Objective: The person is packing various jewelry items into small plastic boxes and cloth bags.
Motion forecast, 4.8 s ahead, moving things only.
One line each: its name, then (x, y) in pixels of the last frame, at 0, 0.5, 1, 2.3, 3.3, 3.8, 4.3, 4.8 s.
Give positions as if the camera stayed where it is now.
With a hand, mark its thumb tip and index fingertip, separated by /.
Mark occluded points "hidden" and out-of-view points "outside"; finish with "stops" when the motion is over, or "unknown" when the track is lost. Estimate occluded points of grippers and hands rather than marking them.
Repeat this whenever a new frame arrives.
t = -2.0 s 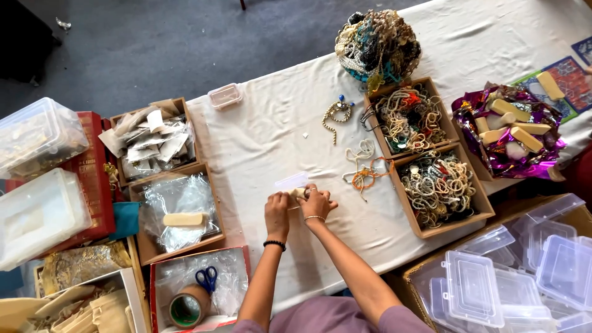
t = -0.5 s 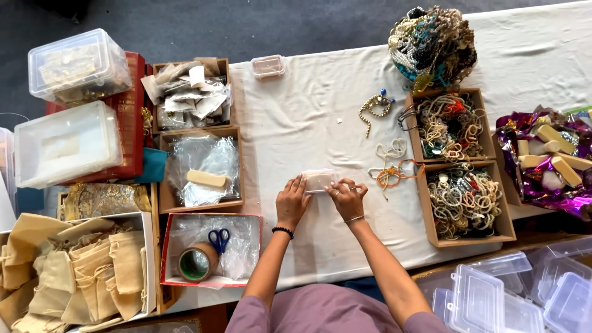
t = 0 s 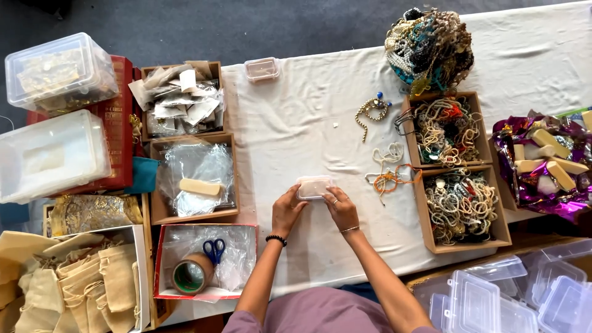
small clear plastic box with beige pouch: (314, 188) (315, 188) (316, 190) (322, 192) (326, 192) (322, 131) (316, 87) (308, 78)
left hand: (308, 203)/(299, 182) (311, 204)/(300, 183) (303, 201)/(300, 187) (307, 215)/(307, 196) (312, 209)/(317, 173) (311, 142)/(318, 119) (313, 108)/(316, 89) (305, 100)/(305, 78)
right hand: (326, 201)/(323, 194) (323, 203)/(323, 193) (326, 202)/(322, 198) (330, 206)/(328, 201) (335, 205)/(339, 178) (332, 195)/(341, 173) (330, 194)/(339, 172) (324, 192)/(332, 170)

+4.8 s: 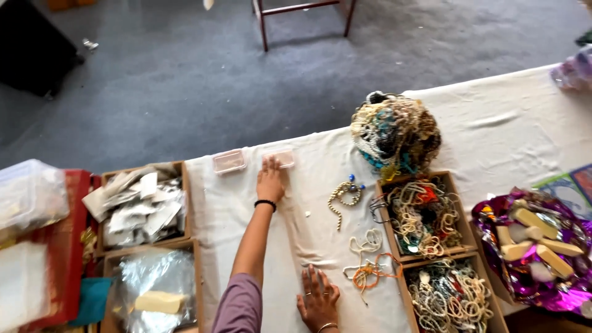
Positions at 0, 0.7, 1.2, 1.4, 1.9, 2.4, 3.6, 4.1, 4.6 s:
small clear plastic box with beige pouch: (280, 159) (273, 156) (267, 150) (269, 156) (263, 166) (268, 164) (266, 169) stops
small clear plastic box with pinkish rim: (228, 161) (238, 163) (226, 161) (226, 161) (232, 166) (232, 166) (231, 176) stops
left hand: (279, 182)/(277, 160) (248, 179)/(243, 155) (266, 164)/(265, 137) (264, 157)/(266, 141) (238, 180)/(234, 155) (262, 180)/(261, 151) outside outside/(296, 330) outside
right hand: (299, 295)/(306, 270) (303, 299)/(310, 273) (294, 290)/(301, 264) (294, 291)/(301, 267) (299, 293)/(306, 270) (300, 295)/(307, 271) (408, 282)/(421, 271) (470, 291)/(478, 288) (455, 277)/(468, 255)

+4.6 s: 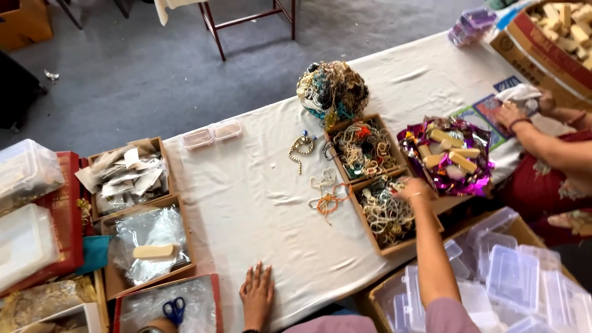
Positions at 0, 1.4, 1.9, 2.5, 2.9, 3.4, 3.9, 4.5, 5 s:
grey-green bead necklace: hidden (391, 194) (387, 196) (288, 229) (279, 240) (260, 239) (258, 235) (264, 232) (261, 216)
left hand: (272, 284)/(268, 266) outside/(507, 323) (292, 276)/(298, 270) (291, 226)/(280, 207) (248, 240)/(253, 236) (241, 255)/(227, 258) (262, 256)/(253, 244) (258, 220)/(262, 228) (254, 225)/(257, 228)
right hand: (392, 199)/(401, 182) (390, 198)/(389, 200) (392, 181)/(396, 180) (299, 211)/(292, 203) (300, 218)/(299, 205) (297, 237)/(300, 234) (315, 208)/(315, 207) (266, 229)/(263, 221) (276, 220)/(275, 215)

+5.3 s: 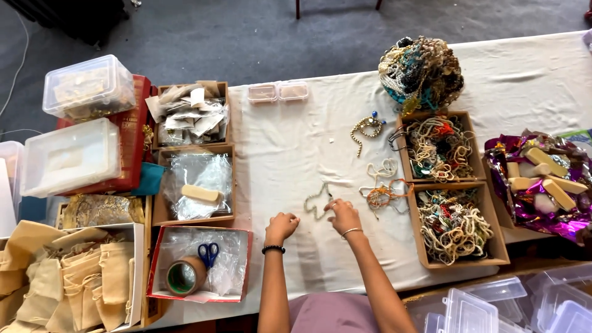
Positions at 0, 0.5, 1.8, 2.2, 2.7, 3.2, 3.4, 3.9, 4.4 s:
left hand: (298, 216)/(296, 215) (300, 213)/(300, 229) (312, 202)/(311, 202) (301, 199)/(305, 204) (302, 193)/(313, 196) (301, 188)/(319, 189) (304, 192)/(320, 198) (305, 191)/(319, 201) (313, 206)/(316, 198)
right hand: (328, 220)/(325, 210) (327, 203)/(330, 200) (322, 204)/(320, 201) (322, 204)/(322, 209) (316, 203)/(317, 202) (323, 206)/(324, 201) (326, 204)/(324, 199) (325, 203)/(330, 208) (323, 211)/(319, 204)

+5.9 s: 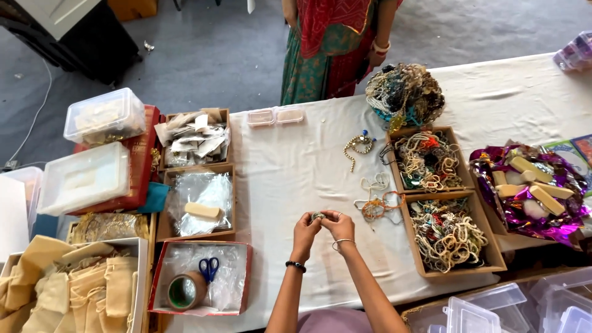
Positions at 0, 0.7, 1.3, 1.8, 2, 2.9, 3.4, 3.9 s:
grey-green bead necklace: (317, 217) (328, 233) (331, 222) (335, 231) (336, 234) (321, 232) hidden hidden
small clear plastic bag: hidden hidden hidden hidden (206, 260) (239, 237) (298, 215) (306, 215)
left hand: (320, 217)/(321, 216) (324, 222)/(321, 220) (249, 233)/(247, 231) (217, 261)/(211, 260) (220, 258)/(208, 258) (236, 235)/(234, 232) (296, 210)/(291, 211) (303, 214)/(303, 212)
right hand: (321, 218)/(322, 212) (330, 220)/(320, 220) (333, 210)/(323, 207) (339, 221)/(331, 215) (337, 222)/(331, 219) (317, 217)/(313, 220) (301, 210)/(302, 212) (307, 211)/(307, 213)

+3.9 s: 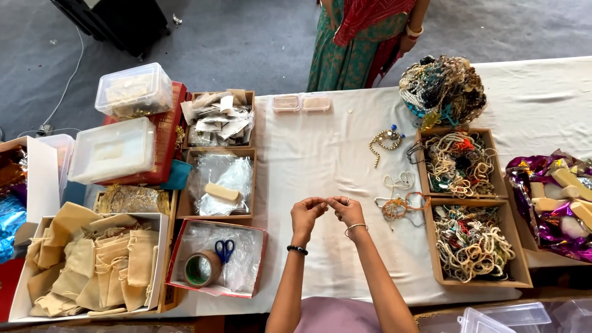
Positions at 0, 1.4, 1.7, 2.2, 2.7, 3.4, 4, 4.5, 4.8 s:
grey-green bead necklace: hidden hidden hidden (347, 209) (347, 212) (346, 197) (340, 202) (338, 204) (336, 208)
small clear plastic bag: (327, 203) (328, 199) (331, 205) (335, 214) (337, 218) (327, 210) stops
left hand: (324, 202)/(324, 200) (324, 202)/(321, 203) (330, 209)/(330, 200) (338, 233)/(341, 199) (343, 235)/(341, 210) (339, 217)/(326, 198) (342, 221)/(330, 201) stops
right hand: (328, 199)/(328, 201) (333, 201)/(338, 202) (335, 201)/(334, 205) (336, 212)/(343, 217) (338, 216)/(341, 214) (344, 194)/(343, 187) stops

